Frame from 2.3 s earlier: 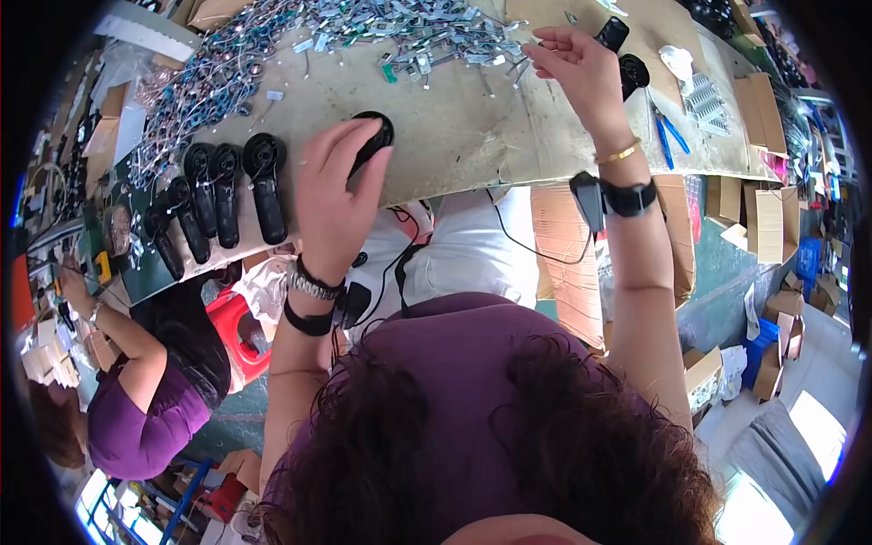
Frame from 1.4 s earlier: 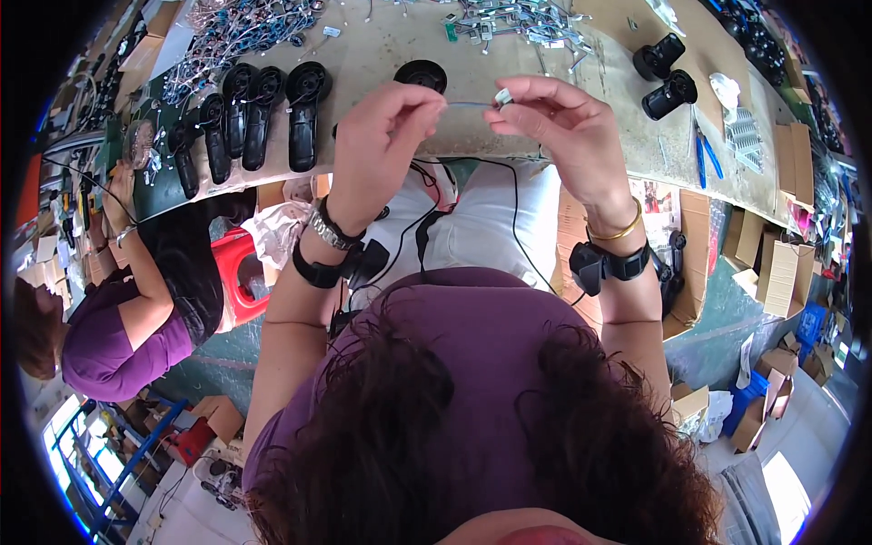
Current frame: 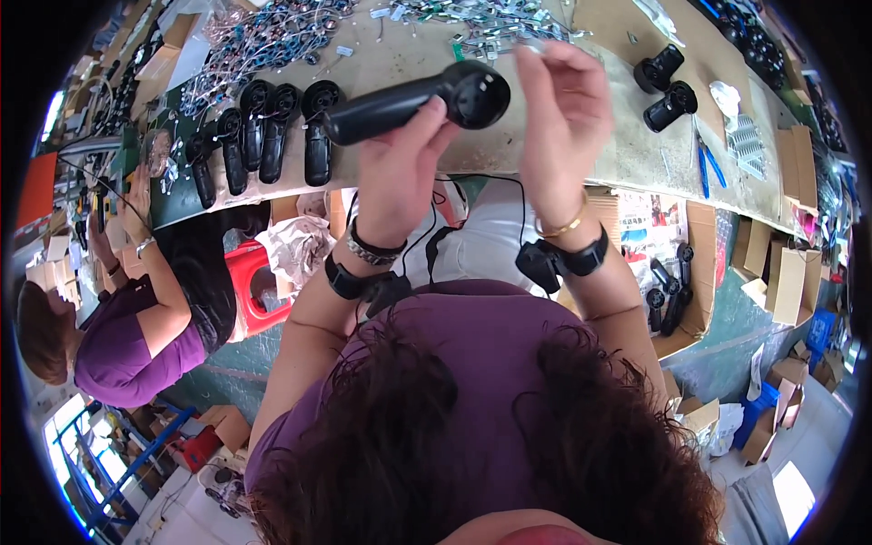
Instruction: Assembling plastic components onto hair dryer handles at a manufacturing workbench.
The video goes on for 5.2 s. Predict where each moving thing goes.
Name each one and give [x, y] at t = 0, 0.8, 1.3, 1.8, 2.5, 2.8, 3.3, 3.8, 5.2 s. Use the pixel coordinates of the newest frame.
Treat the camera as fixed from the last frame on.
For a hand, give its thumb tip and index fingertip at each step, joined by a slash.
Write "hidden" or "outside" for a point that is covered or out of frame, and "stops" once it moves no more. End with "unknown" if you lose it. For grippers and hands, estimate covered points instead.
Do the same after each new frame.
black plastic handle shell: [416, 104] [364, 89] [355, 86] [354, 77] [361, 72] [362, 72] [360, 75] [365, 70] [436, 120]
small circuit board with wire: [529, 46] [443, 104] [425, 112] [407, 114] [431, 93] [438, 93] [414, 108] [454, 83] hidden
left hand: [432, 106]/[440, 87] [391, 92]/[397, 77] [395, 94]/[380, 71] [392, 88]/[362, 70] [409, 89]/[372, 67] [405, 90]/[371, 69] [399, 88]/[370, 70] [412, 86]/[369, 58] [424, 148]/[443, 113]
right hand: [524, 62]/[548, 49] [466, 123]/[461, 108] [455, 134]/[440, 120] [439, 142]/[418, 123] [442, 109]/[439, 85] [449, 103]/[445, 80] [441, 116]/[430, 101] [452, 98]/[454, 75] [455, 88]/[469, 64]

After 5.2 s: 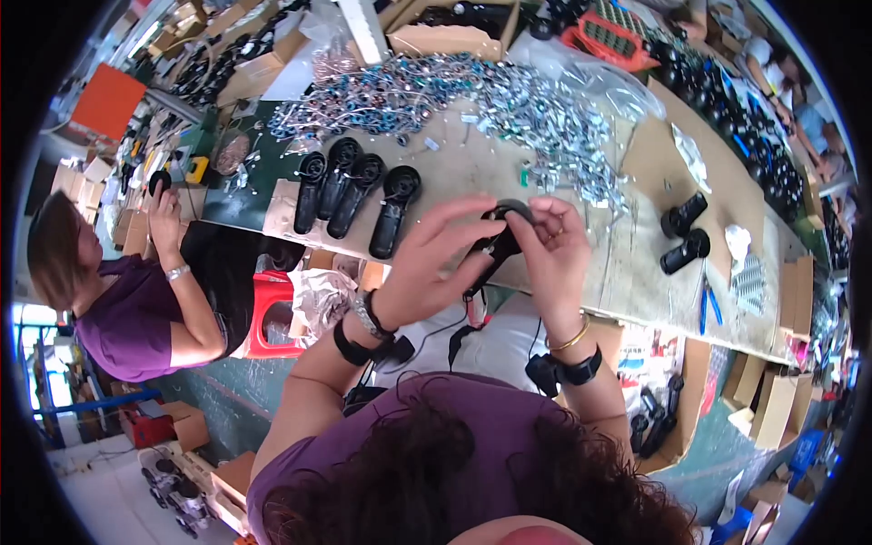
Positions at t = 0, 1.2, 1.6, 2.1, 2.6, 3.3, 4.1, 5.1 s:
black plastic handle shell: [499, 245] [274, 185] [272, 192] stops
black plastic handle shell: [683, 215] [683, 215] [683, 215] [679, 216] [678, 202] [516, 258] [525, 271] [524, 245]
small circuit board with wire: hidden hidden hidden hidden hidden [642, 215] [586, 222] [597, 255]
left hand: [481, 263]/[506, 241] [288, 196]/[278, 179] [276, 199]/[269, 187] [304, 184]/[303, 166] [506, 247]/[518, 232] [510, 236]/[508, 211] [539, 233]/[542, 223] [509, 240]/[536, 227]
right hand: [516, 217]/[531, 199] [509, 194]/[513, 168] [645, 205]/[649, 193] [692, 201]/[711, 197] [686, 196]/[696, 188] [633, 210]/[636, 206] [590, 229]/[590, 227] [599, 268]/[605, 250]

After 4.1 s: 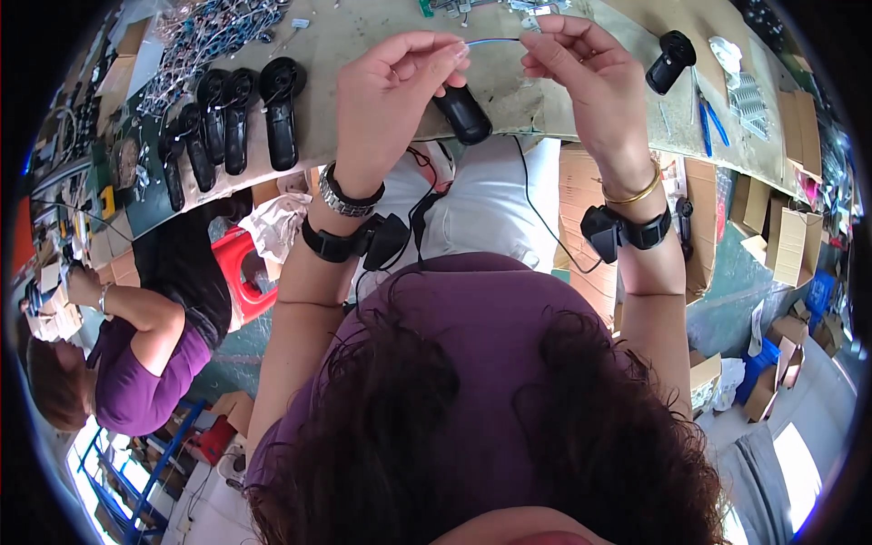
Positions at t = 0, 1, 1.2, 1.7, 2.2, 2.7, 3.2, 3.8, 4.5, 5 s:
black plastic handle shell: [458, 106] [452, 78] [407, 28] [343, 49] [338, 54] [333, 58] [334, 58] [339, 56] [443, 130] [391, 92]
small circuit board with wire: [526, 27] [554, 64] [553, 55] [460, 72] [415, 90] [397, 104] [382, 103] [416, 62] hidden hidden
left hand: [458, 53]/[460, 41] [431, 78]/[460, 52] [416, 54]/[420, 25] [351, 59]/[359, 40] [358, 66]/[348, 44] [370, 70]/[340, 47] [371, 68]/[341, 49] [397, 77]/[346, 41] [425, 116]/[424, 97] [399, 92]/[401, 62]
right hand: [537, 38]/[536, 37] [563, 79]/[563, 57] [555, 72]/[559, 48] [461, 88]/[475, 61] [424, 103]/[422, 81] [406, 117]/[402, 93] [407, 120]/[396, 99] [426, 77]/[429, 55] [463, 65]/[452, 47] [398, 34]/[406, 21]

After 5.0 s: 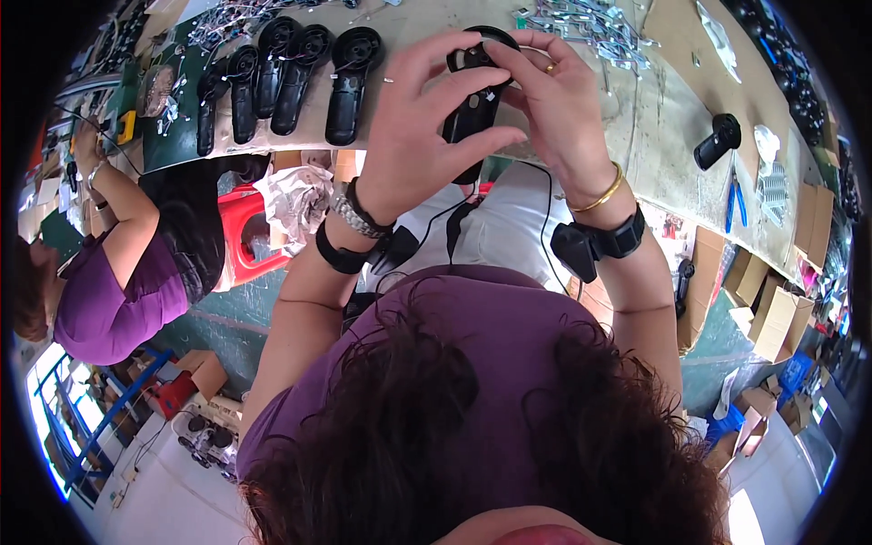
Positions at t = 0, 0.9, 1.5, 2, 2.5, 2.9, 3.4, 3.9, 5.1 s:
black plastic handle shell: [476, 102] [429, 101] stops
small round motor with wire: hidden hidden hidden outside [438, 52] [443, 60] stops
left hand: [485, 105]/[499, 78] [334, 35]/[329, 23] [356, 3]/outside outside [424, 53]/[439, 37] [439, 66]/[463, 29] [434, 66]/[461, 37] [442, 66]/[449, 51] outside
right hand: [498, 48]/[504, 35] [488, 48]/[494, 34] [504, 78]/[502, 67] [513, 54]/[507, 41] [503, 69]/[499, 54] [473, 67]/[476, 49] [462, 68]/[461, 55] [457, 59]/[454, 49] [469, 65]/[469, 55]

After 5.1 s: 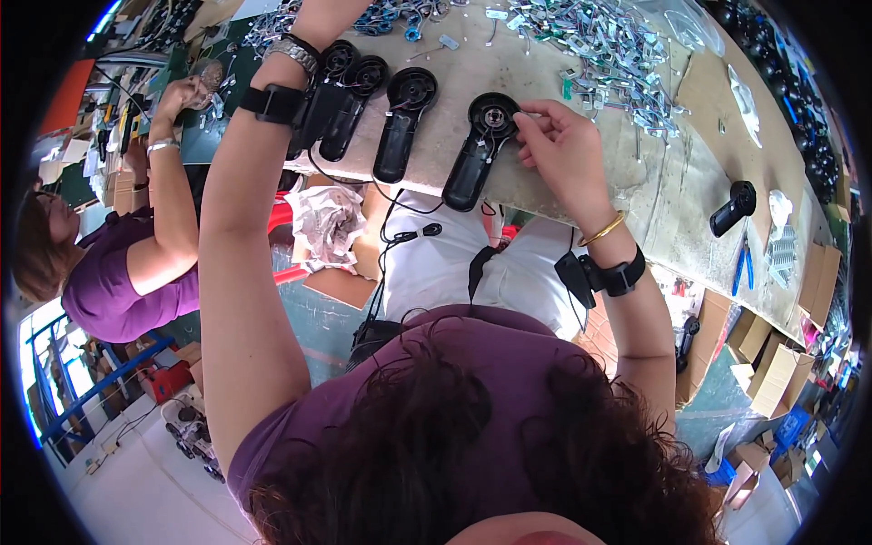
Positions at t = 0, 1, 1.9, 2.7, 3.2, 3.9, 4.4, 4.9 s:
left hand: outside [405, 88]/[409, 74] [413, 94]/[418, 82] [409, 97]/[412, 87] [415, 92]/[419, 84] [423, 156]/[400, 103] [419, 149]/[393, 109] [420, 150]/[394, 111]
right hand: [517, 121]/[516, 110] [530, 131]/[530, 119] unknown

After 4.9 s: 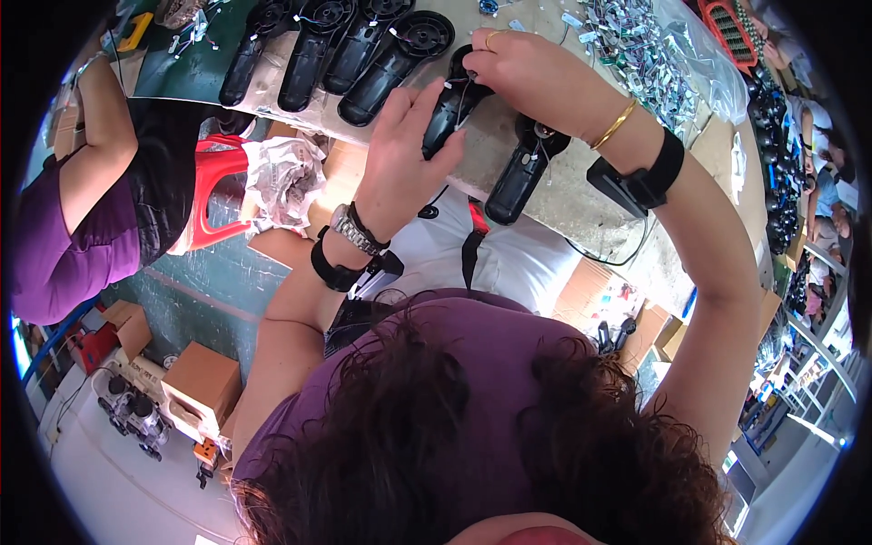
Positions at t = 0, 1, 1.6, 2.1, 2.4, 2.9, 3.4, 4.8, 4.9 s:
small round motor with wire: hidden outside [480, 56] [458, 43] [429, 20] [413, 37] [416, 36] [426, 35] [426, 35]
left hand: [458, 135]/[443, 83] [455, 127]/[432, 77] [445, 85]/[449, 61] [414, 99]/[412, 83] [386, 111]/[378, 93] [391, 108]/[389, 98] unknown
right hand: [489, 74]/[480, 67] outside [493, 68]/[474, 42] [476, 53]/[458, 38] [452, 24]/[442, 17] [432, 39]/[430, 35] [432, 37]/[436, 35] outside outside

